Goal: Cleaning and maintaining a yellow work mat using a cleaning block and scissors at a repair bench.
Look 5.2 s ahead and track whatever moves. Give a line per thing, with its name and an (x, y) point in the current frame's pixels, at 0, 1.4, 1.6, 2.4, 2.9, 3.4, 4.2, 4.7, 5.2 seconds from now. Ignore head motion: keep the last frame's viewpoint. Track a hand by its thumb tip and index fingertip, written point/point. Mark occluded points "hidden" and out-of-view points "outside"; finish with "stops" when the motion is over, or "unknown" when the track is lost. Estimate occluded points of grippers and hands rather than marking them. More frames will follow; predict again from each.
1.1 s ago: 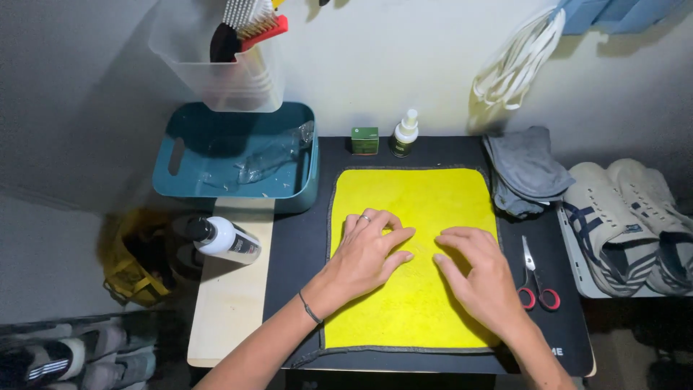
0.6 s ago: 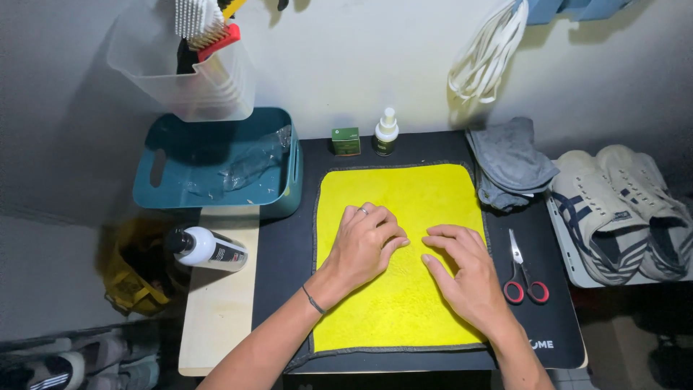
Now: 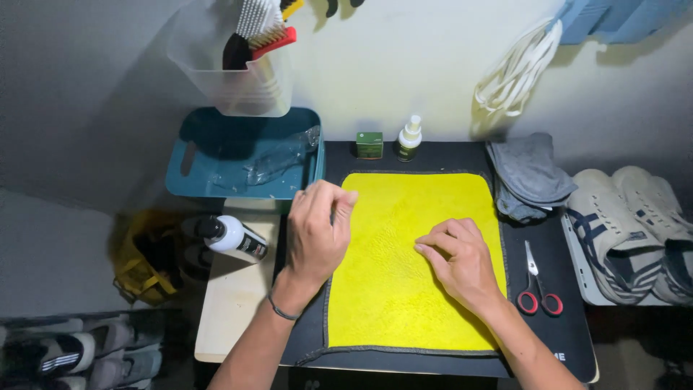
yellow cloth mat with gray trim: (416, 260) (416, 260) (416, 260) (410, 266) (354, 210) (339, 161) (323, 170) (401, 171) (451, 226)
left hand: (353, 194)/(346, 210) (344, 267)/(325, 249) (362, 270)/(334, 252) (350, 257)/(378, 235) (277, 218)/(292, 210) (283, 234)/(264, 214) (239, 189)/(251, 99) (292, 203)/(316, 153) (323, 244)/(356, 227)
right hand: (420, 247)/(419, 246) (473, 264)/(484, 245) (460, 276)/(496, 246) (451, 263)/(490, 238) (428, 165)/(404, 173) (380, 73)/(332, 91) (398, 75)/(311, 91) (454, 99)/(381, 108) (567, 190)/(551, 160)

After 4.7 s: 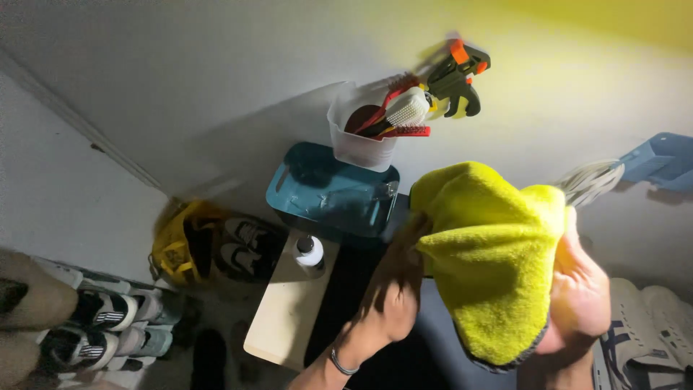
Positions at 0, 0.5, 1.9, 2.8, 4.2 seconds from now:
yellow cloth mat with gray trim: (489, 251) (507, 299) (451, 313) (449, 321) (450, 326)
left hand: (414, 255)/(427, 220) (407, 286)/(429, 279) (379, 340)/(370, 304) (375, 368)/(365, 323) (412, 304)/(401, 309)
right hand: (544, 216)/(485, 204) (609, 297)/(598, 270) (523, 370)/(529, 348) outside/(519, 379) (496, 356)/(496, 351)

